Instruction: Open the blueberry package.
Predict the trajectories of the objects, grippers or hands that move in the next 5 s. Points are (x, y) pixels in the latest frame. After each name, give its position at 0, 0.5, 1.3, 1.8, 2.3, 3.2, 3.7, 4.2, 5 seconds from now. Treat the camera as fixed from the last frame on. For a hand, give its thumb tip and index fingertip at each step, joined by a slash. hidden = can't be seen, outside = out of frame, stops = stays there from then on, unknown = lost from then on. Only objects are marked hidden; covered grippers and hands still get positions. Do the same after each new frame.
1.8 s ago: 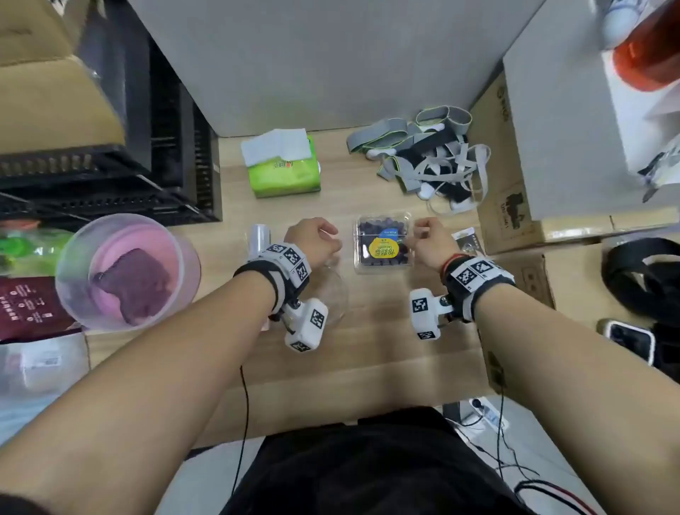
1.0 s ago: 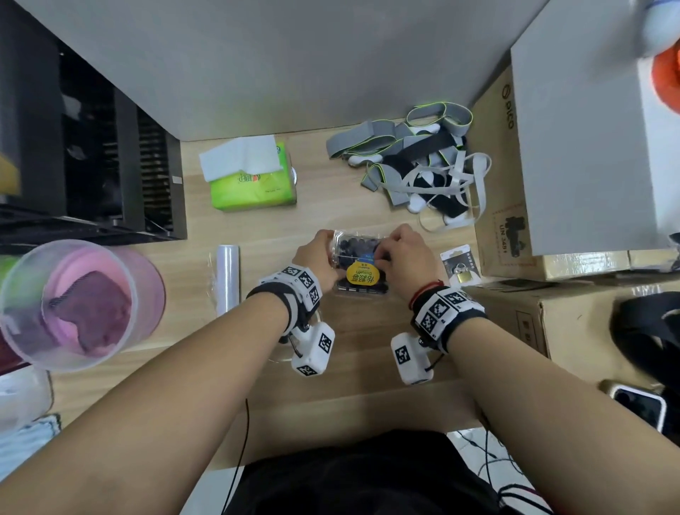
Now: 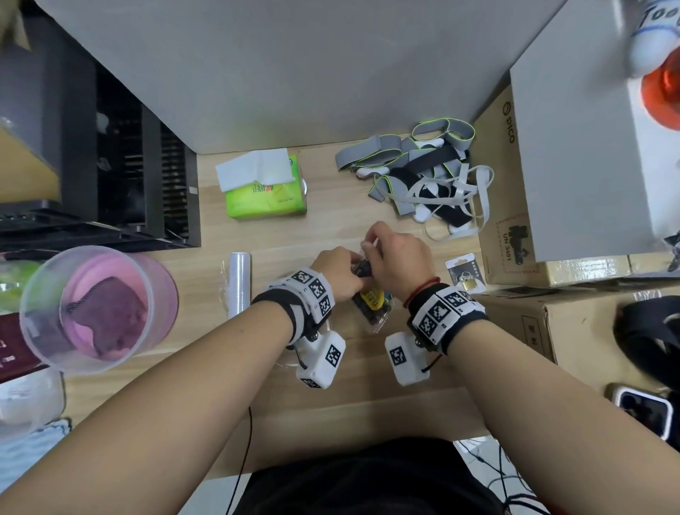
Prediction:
clear plastic blueberry box: (371, 297) (372, 265) (341, 246) (345, 245) (325, 237) (321, 246) (316, 252) (319, 251) (311, 244)
bunch of blueberries: (370, 297) (372, 265) (341, 247) (342, 242) (322, 234) (320, 246) (315, 252) (318, 251) (311, 246)
left hand: (377, 282)/(365, 272) (372, 272)/(358, 270) (335, 247)/(334, 253) (341, 255)/(338, 248) (321, 228)/(311, 224) (294, 229)/(329, 243) (291, 219)/(320, 220) (287, 210)/(317, 211) (296, 206)/(338, 215)
right hand: (366, 240)/(370, 241) (392, 232)/(391, 242) (405, 256)/(412, 247) (362, 238)/(368, 234) (347, 239)/(362, 199) (308, 288)/(351, 209) (307, 293)/(335, 223) (311, 291)/(333, 247) (313, 275)/(319, 207)

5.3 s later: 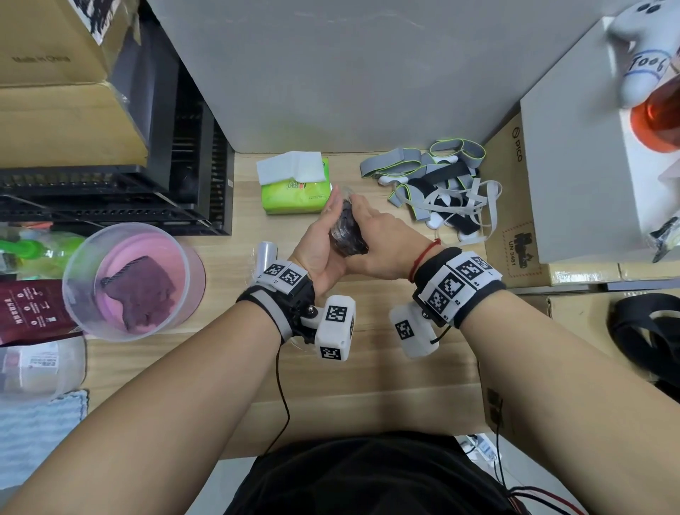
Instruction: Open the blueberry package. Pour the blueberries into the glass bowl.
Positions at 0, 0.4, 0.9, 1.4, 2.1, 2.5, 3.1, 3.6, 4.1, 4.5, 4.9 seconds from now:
clear plastic blueberry box: (346, 230) (347, 228) (338, 225) (347, 219) (323, 242) (307, 249) (320, 251) (326, 255) (329, 261) (329, 255) (368, 265)
bunch of blueberries: (346, 233) (347, 230) (338, 227) (346, 219) (315, 242) (300, 251) (320, 251) (325, 255) (329, 260) (329, 253) (366, 263)
left hand: (349, 193)/(354, 202) (342, 192)/(345, 188) (331, 187)/(356, 203) (328, 229)/(323, 191) (294, 264)/(302, 221) (278, 270)/(285, 232) (307, 263)/(317, 229) (310, 272)/(322, 230) (302, 277)/(314, 237) (299, 269)/(312, 237) (296, 314)/(289, 294)
right hand: (343, 262)/(351, 197) (353, 252)/(349, 205) (361, 233)/(344, 206) (386, 213)/(374, 182) (391, 264)/(404, 245) (396, 248)/(396, 229) (329, 247)/(322, 238) (332, 261)/(323, 252) (359, 242)/(351, 257) (359, 279)/(342, 256) (395, 281)/(381, 266)

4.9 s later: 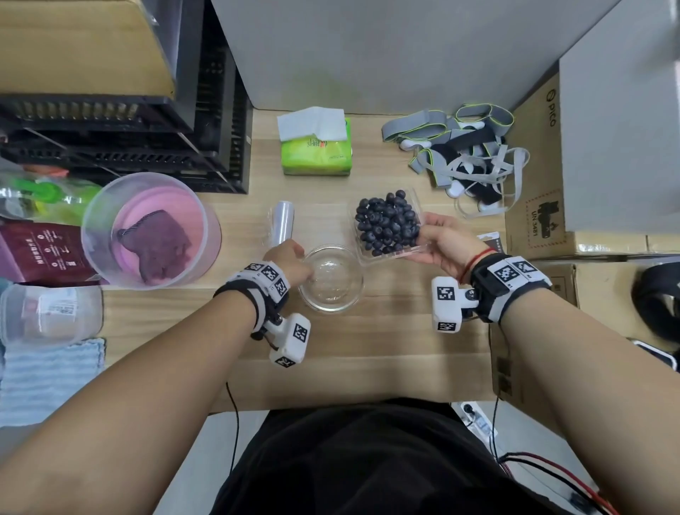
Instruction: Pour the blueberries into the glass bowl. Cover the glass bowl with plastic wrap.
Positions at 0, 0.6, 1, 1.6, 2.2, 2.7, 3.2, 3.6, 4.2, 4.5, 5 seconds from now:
clear plastic blueberry box: (388, 225) (387, 226) (380, 209) (377, 193) (381, 179) (373, 171) (376, 166) (411, 156) (388, 203) (375, 213) (373, 227)
bunch of blueberries: (387, 223) (382, 226) (373, 215) (369, 206) (360, 210) (354, 213) (352, 215) (345, 221) (351, 254) stops
small glass bowl: (330, 279) (340, 234) (354, 221) (357, 214) (361, 211) (356, 212) (355, 214) (348, 220) (354, 255) stops
left hand: (312, 274)/(305, 254) (331, 251)/(309, 236) (337, 236)/(325, 222) (339, 229)/(327, 215) (343, 225)/(330, 212) (341, 227)/(324, 214) (337, 227)/(322, 216) (329, 239)/(315, 222) (334, 270)/(327, 249) (329, 196)/(336, 219) (348, 218)/(355, 203)
right hand: (415, 243)/(401, 227) (410, 234)/(400, 225) (398, 208)/(404, 197) (391, 197)/(404, 189) (393, 195)/(397, 185) (391, 199)/(396, 189) (400, 197)/(398, 192) (427, 168)/(445, 168) (410, 202)/(423, 206) (402, 204)/(413, 202) (454, 134)/(447, 146)

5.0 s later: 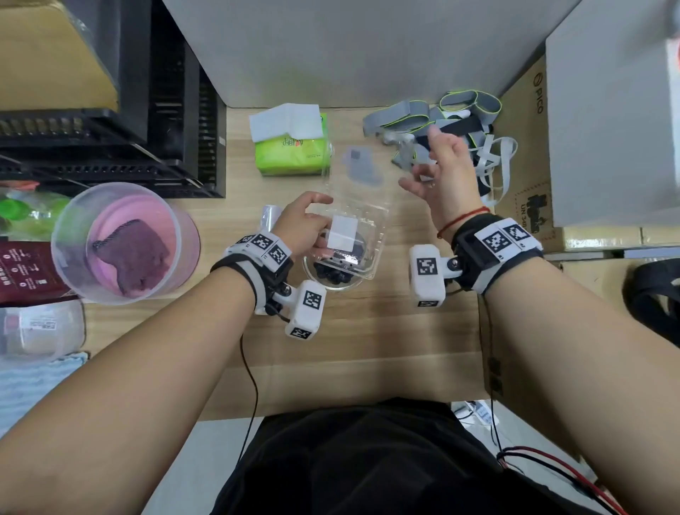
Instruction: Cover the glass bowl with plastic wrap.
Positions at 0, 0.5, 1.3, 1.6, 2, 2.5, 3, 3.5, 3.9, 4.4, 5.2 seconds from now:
clear plastic blueberry box: (350, 231) (354, 210) (359, 195) (374, 179) (381, 176) (406, 214) (395, 218) (392, 239) (417, 228) stops
roll of plastic wrap: (269, 221) (269, 221) (269, 221) (269, 221) (269, 221) (268, 243) (268, 259) (280, 245) (283, 238) (263, 244) (304, 230)
left hand: (325, 222)/(332, 205) (342, 171)/(352, 187) (342, 215)/(332, 214) (351, 212)/(337, 207) (349, 215)/(342, 208) (308, 212)/(298, 207) (288, 272)/(273, 266) (307, 247)/(292, 240) (304, 261)/(293, 254) (301, 237)/(287, 242) (307, 198)/(309, 207)
right hand: (429, 130)/(423, 143) (380, 206)/(388, 187) (392, 205)/(395, 210) (400, 198)/(405, 202) (402, 204)/(406, 203) (431, 229)/(436, 226) (403, 222)/(407, 209) (392, 249)/(396, 255) (361, 240)/(359, 241) (370, 246)/(372, 250) (317, 201)/(326, 200)

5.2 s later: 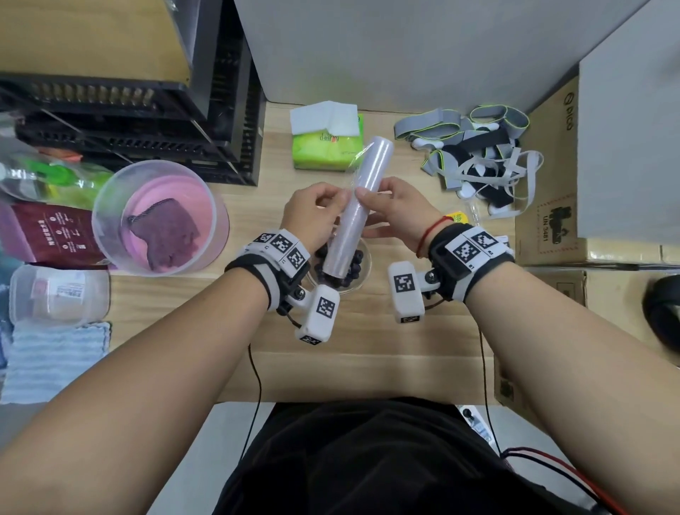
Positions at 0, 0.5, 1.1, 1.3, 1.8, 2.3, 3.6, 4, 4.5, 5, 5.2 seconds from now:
roll of plastic wrap: (357, 208) (370, 214) (375, 221) (373, 220) (362, 229) (349, 240) (389, 256) (387, 256) (388, 256) (395, 254) (407, 254)
left hand: (346, 188)/(346, 197) (338, 178)/(337, 200) (345, 205)/(335, 209) (309, 189)/(322, 207) (322, 209)/(327, 232) (287, 222)/(300, 228) (283, 245)/(292, 252) (299, 239)/(301, 248) (280, 250)/(285, 236) (327, 231)/(334, 223) (327, 232)/(333, 223)
right hand: (355, 191)/(362, 192) (351, 198)/(361, 207) (344, 207)/(360, 212) (345, 204)/(363, 210) (336, 218)/(350, 226) (319, 237)/(341, 234) (368, 243)/(377, 266) (368, 242)/(381, 259) (368, 243)/(381, 257) (375, 240)/(384, 260) (387, 243)/(395, 260)

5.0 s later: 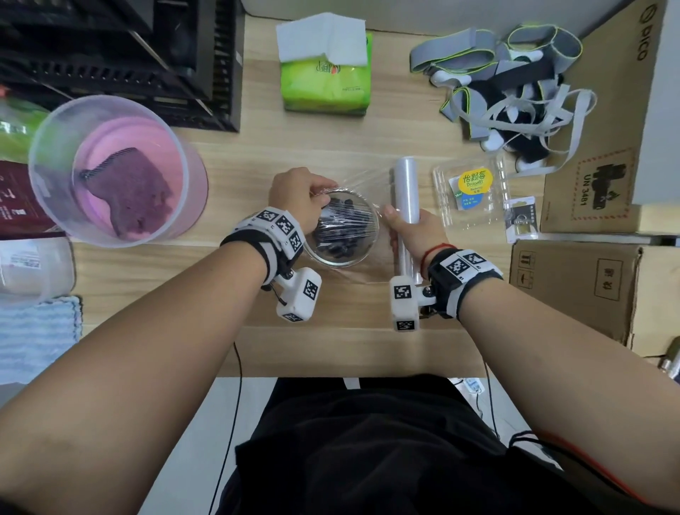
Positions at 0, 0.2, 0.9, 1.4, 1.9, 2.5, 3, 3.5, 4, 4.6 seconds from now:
bunch of blueberries: (341, 226) (341, 227) (323, 221) (311, 200) (311, 200) (311, 200) (311, 200) hidden hidden hidden
small glass bowl: (341, 227) (342, 227) (323, 220) (310, 199) stops
roll of plastic wrap: (406, 220) (419, 220) (431, 214) (424, 214) (419, 215) (422, 218) (413, 208) (405, 213) (419, 217) (437, 231)
left hand: (325, 191)/(334, 181) (325, 192)/(333, 181) (307, 186)/(315, 177) (389, 265)/(381, 163) (384, 175)/(379, 181) (388, 171)/(388, 177) (385, 172)/(385, 183) (400, 177)/(387, 183) (373, 186)/(369, 189) (372, 186)/(369, 188)
right hand: (382, 203)/(391, 225) (397, 206)/(404, 225) (407, 209)/(433, 218) (409, 179)/(427, 157) (401, 190)/(397, 178) (396, 173)/(402, 183) (413, 159)/(414, 164) (398, 190)/(423, 148) (417, 194)/(430, 158) (436, 211)/(439, 174)

